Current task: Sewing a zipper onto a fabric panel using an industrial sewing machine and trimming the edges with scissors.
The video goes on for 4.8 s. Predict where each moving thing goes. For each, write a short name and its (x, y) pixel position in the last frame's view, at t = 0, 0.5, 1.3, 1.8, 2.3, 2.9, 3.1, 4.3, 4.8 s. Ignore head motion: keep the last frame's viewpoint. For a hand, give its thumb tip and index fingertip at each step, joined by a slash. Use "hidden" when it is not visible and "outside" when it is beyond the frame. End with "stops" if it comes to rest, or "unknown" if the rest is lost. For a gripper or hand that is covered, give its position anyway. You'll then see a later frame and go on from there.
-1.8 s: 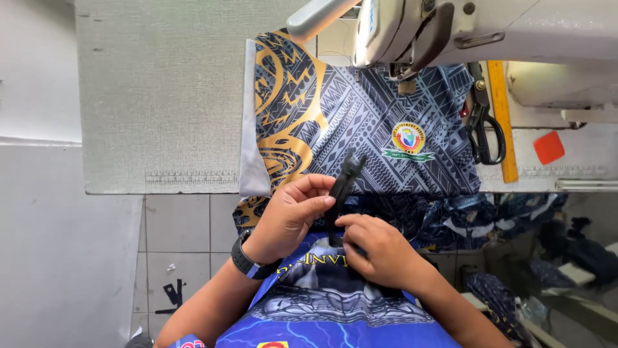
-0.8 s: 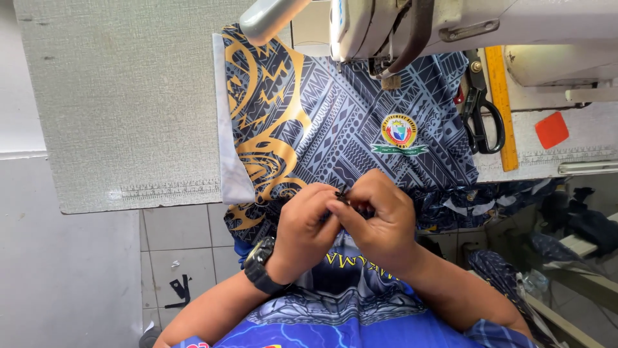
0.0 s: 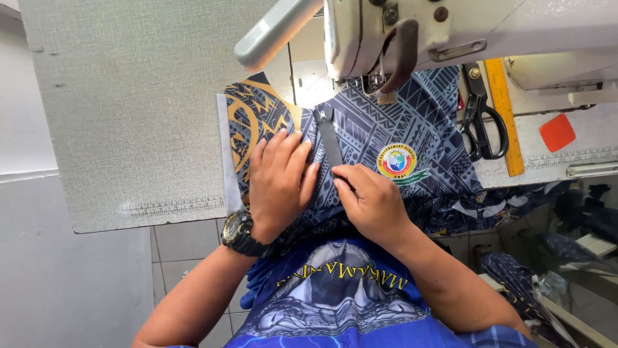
black zipper: (337, 164) (341, 168) (323, 156) (328, 155) stops
left hand: (318, 162)/(309, 141) (294, 107)/(296, 98) (313, 149)/(322, 130) (314, 150)/(325, 130) (316, 149)/(326, 128) (337, 164)/(325, 129) stops
right hand: (335, 177)/(332, 171) (343, 186)/(339, 175) (324, 166)/(325, 150) (328, 168)/(329, 151) (329, 172)/(329, 153) (333, 147)/(344, 120) (338, 150)/(346, 127) (331, 144)/(333, 126) (331, 142)/(332, 119)

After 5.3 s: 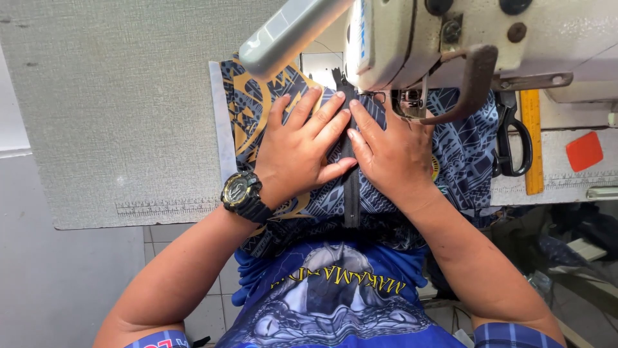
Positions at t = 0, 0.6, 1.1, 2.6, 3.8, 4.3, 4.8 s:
black zipper: (349, 148) (351, 136) (351, 137) (353, 134) (354, 141) (353, 132) (351, 133)
left hand: (358, 157)/(349, 110) (359, 145)/(351, 96) (359, 145)/(350, 95) (359, 145)/(350, 93) (360, 155)/(351, 104) (357, 143)/(351, 92) (357, 144)/(345, 95)
right hand: (352, 129)/(352, 100) (354, 115)/(354, 83) (356, 116)/(356, 89) (603, 151)/outside outside (443, 123)/(436, 114) (360, 99)/(356, 98)

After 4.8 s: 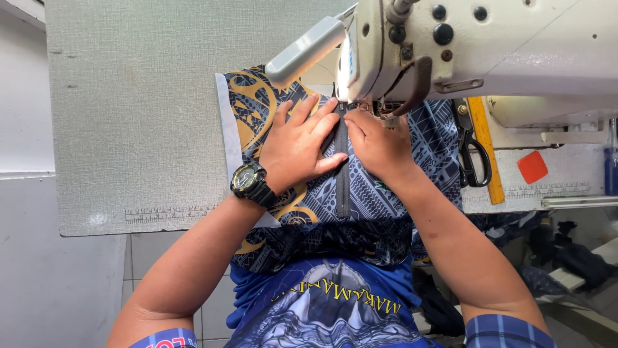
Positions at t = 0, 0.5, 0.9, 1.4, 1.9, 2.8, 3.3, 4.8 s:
black zipper: (342, 147) (343, 146) (343, 154) (345, 150) (342, 147) (341, 151) (341, 130) (337, 124)
left hand: (347, 157)/(336, 117) (347, 156)/(335, 118) (336, 164)/(341, 143) (346, 169)/(349, 161) (337, 172)/(340, 167) (341, 185)/(345, 177) (338, 163)/(342, 152) (338, 82)/(324, 70)
right hand: (348, 120)/(345, 119) (380, 116)/(386, 109) (344, 208)/(350, 193) (377, 186)/(371, 177) (351, 193)/(361, 165) (352, 193)/(349, 167) (352, 169)/(345, 142) (395, 94)/(387, 76)

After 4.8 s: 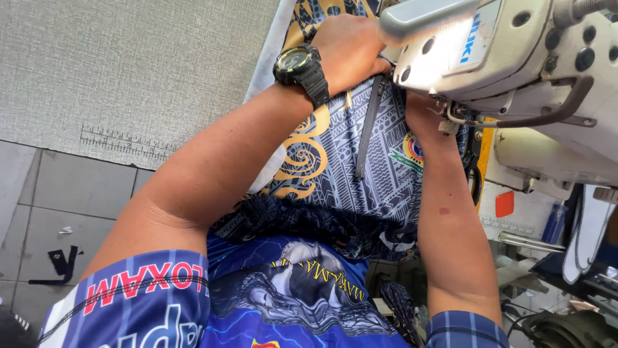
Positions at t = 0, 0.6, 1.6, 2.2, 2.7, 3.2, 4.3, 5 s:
black zipper: (373, 108) (373, 108) (384, 125) (379, 116) (378, 121) (378, 121) (382, 99) (385, 86)
blue and gold patterned fabric panel: (357, 135) (362, 138) (387, 148) (386, 149) (386, 149) (386, 148) (381, 130) (380, 123)
left hand: (390, 65)/(381, 46) (396, 48)/(387, 19) (376, 152)/(387, 142) (365, 153)/(377, 145) (369, 158)/(377, 153) (376, 161)/(376, 157) (376, 135)/(380, 126) (375, 120)/(382, 110)
right hand: (425, 99)/(425, 78) (417, 89)/(417, 67) (390, 173)/(390, 175) (374, 175)/(388, 160) (374, 176)/(388, 159) (376, 176)/(390, 159) (385, 142)/(385, 125) (392, 133)/(387, 117)

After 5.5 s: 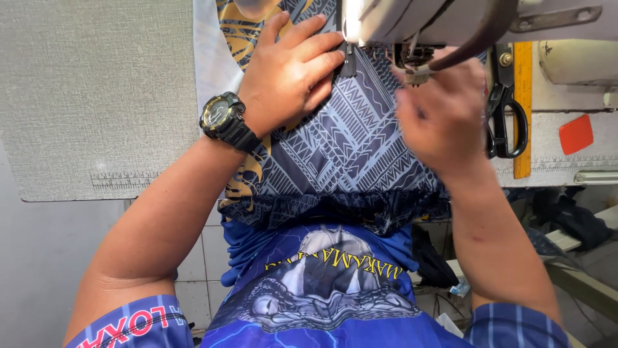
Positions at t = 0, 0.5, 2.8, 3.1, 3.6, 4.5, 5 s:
black zipper: (342, 29) (341, 17) outside (224, 86) (235, 137) (241, 130) (236, 131)
blue and gold patterned fabric panel: (340, 85) (337, 82) (216, 57) (248, 106) (242, 140) stops
red thread snips: hidden hidden (486, 73) (486, 73) (453, 78) (284, 196) (370, 179)
left hand: (334, 74)/(340, 57) (333, 72)/(338, 56) (204, 58)/outside (261, 175)/(245, 122) (232, 193)/(226, 183) (255, 181)/(251, 185) (273, 234)/(262, 213)
right hand: (412, 85)/(408, 80) outside outside (506, 134)/(507, 124) (464, 89)/(456, 68) (282, 201)/(276, 182) (359, 181)/(372, 159)

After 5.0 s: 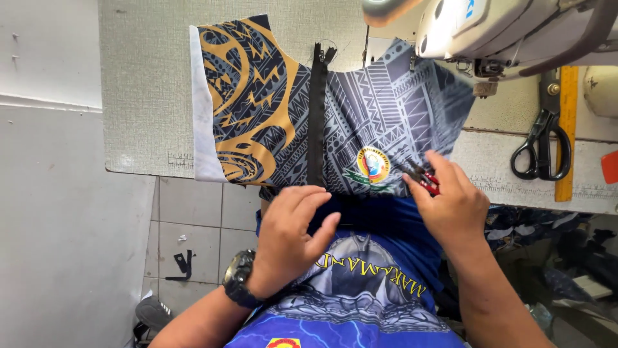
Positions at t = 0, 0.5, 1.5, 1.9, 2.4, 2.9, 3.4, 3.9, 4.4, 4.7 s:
black zipper: (317, 118) hidden hidden hidden (287, 51) (319, 138) (319, 149) (322, 140) (322, 143) (321, 148)
blue and gold patterned fabric panel: (323, 124) (253, 124) (247, 134) (239, 127) (292, 126) (309, 128) (308, 131) stops
red thread snips: (421, 177) (209, 285) (320, 190) (300, 184) (493, 201) (363, 150) (377, 106) (356, 120) (342, 124) (346, 131)
left hand: (337, 212)/(329, 193) (298, 193)/(297, 167) (260, 193)/(272, 168) (290, 178)/(280, 149) (347, 159)/(317, 118) (317, 125)/(311, 96) (344, 113)/(329, 90) (312, 77)/(316, 88) (318, 84)/(320, 89) (334, 94)/(330, 94)
right hand: (411, 178)/(426, 159) (217, 296)/(216, 257) (299, 199)/(311, 175) (299, 192)/(301, 176) (460, 197)/(463, 189) (347, 153)/(349, 131) (373, 109)/(375, 94) (343, 125)/(350, 108) (335, 124)/(337, 116) (336, 131)/(339, 121)

